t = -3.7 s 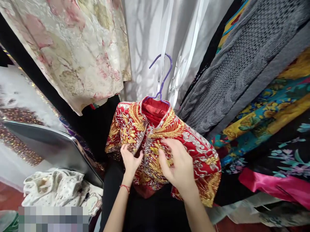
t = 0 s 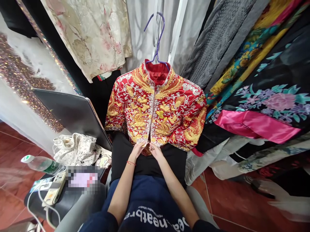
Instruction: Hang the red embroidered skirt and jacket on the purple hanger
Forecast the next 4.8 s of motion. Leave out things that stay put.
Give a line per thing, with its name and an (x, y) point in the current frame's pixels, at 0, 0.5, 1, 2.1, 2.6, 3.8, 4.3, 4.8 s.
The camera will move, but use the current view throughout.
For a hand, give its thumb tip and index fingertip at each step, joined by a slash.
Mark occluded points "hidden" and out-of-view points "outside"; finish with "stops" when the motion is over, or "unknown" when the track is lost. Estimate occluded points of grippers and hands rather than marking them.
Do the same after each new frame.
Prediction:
right hand: (151, 140)/(150, 140) (150, 141)/(149, 141) (150, 141)/(150, 142) (151, 141)/(153, 138) (150, 142)/(153, 138) (152, 140)/(151, 141) (146, 141)/(144, 145) (147, 142)/(147, 145)

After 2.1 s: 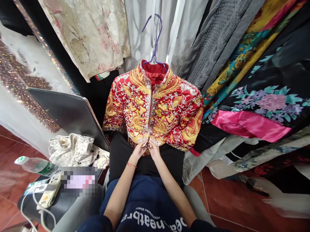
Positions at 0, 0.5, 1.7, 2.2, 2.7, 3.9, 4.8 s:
left hand: (147, 140)/(147, 141) (148, 139)/(147, 141) (148, 141)/(146, 140) (146, 143)/(144, 143) (146, 145)/(146, 142) (144, 124)/(142, 124) (147, 120)/(145, 123)
right hand: (149, 141)/(151, 138) (148, 142)/(151, 139) (150, 141)/(149, 141) (144, 141)/(143, 146) (145, 142)/(145, 145) (145, 117)/(142, 120) (146, 113)/(146, 119)

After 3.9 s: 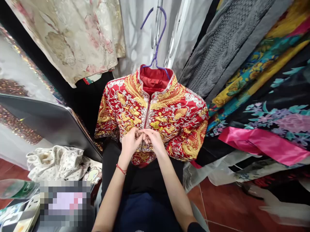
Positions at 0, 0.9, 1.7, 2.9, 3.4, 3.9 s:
red and gold embroidered jacket: (150, 116) (151, 115) (149, 113) (148, 105) (145, 108) (147, 108)
left hand: (142, 135)/(140, 136) (145, 131)/(143, 135) (146, 129)/(146, 133) (114, 76)/(115, 78) (107, 84)/(107, 96) (109, 86)/(111, 94)
right hand: (144, 129)/(140, 132) (144, 125)/(145, 131) (149, 98)/(149, 103) (192, 78)/(190, 85) (185, 85)/(187, 98) (185, 87)/(184, 98)

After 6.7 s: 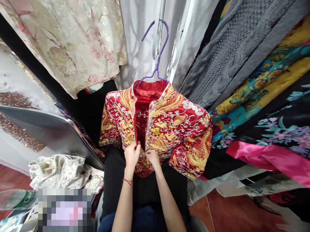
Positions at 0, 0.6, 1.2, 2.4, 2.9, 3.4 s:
red and gold embroidered jacket: (154, 128) (155, 126) (159, 126) (172, 139) (187, 152) (283, 218)
red embroidered skirt: (143, 166) (143, 166) (143, 166) (143, 166) (141, 130) (143, 134)
purple wire hanger: (157, 66) (157, 66) (157, 66) (157, 66) (153, 69) (153, 71)
left hand: (139, 143)/(138, 151) (123, 141)/(127, 154) (95, 110)/(97, 100) (173, 106)/(177, 99) (177, 117)/(175, 105) (174, 120)/(181, 110)
right hand: (143, 151)/(144, 153) (160, 122)/(158, 119) (170, 99)/(172, 106) (177, 109)/(178, 115) (222, 128)/(214, 138) (252, 204)/(220, 172)

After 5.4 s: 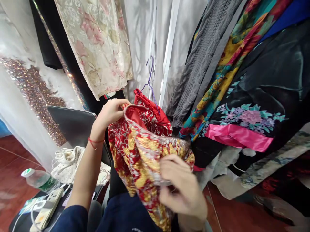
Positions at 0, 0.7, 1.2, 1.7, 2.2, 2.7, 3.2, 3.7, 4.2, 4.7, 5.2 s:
red and gold embroidered jacket: (145, 158) (129, 148) (118, 122) (65, 123) (79, 125) (76, 126) stops
red embroidered skirt: (154, 117) (154, 117) (154, 117) (154, 117) (154, 117) (148, 131) (149, 131) (148, 133) (150, 134) (148, 133) (146, 133)
left hand: (128, 111)/(130, 111) (117, 102)/(126, 107) (102, 105)/(98, 105) (46, 118)/(52, 114) (64, 124)/(67, 124) (129, 92)/(126, 86) (130, 101)/(129, 108) (130, 101)/(130, 108) (133, 107)/(131, 107) (133, 112)/(132, 107) (127, 114)/(132, 107)
right hand: (164, 187)/(154, 191) (143, 111)/(144, 109) (116, 101)/(112, 99) (72, 131)/(64, 132) (109, 143)/(104, 143) (155, 115)/(153, 117) (135, 115)/(137, 117) (157, 112)/(157, 121) (168, 117)/(169, 120) (134, 109)/(139, 116) (147, 117)/(147, 117)

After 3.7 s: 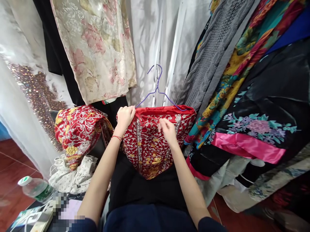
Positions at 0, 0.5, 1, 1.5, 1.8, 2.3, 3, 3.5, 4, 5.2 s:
left hand: (134, 107)/(133, 114) (137, 113)/(135, 113) (137, 118)/(135, 113) (131, 120)/(136, 112) (137, 119)/(136, 111) (129, 119)/(136, 112) (138, 113)/(136, 114) (138, 113)/(135, 115) (138, 113)/(136, 115) (119, 113)/(123, 108)
right hand: (163, 119)/(162, 128) (174, 124)/(174, 127) (138, 115)/(143, 122) (151, 124)/(151, 123) (155, 146)/(153, 142) (139, 131)/(141, 131) (138, 118)/(139, 120) (138, 118)/(138, 120) (138, 145)/(137, 151) (191, 105)/(192, 113)

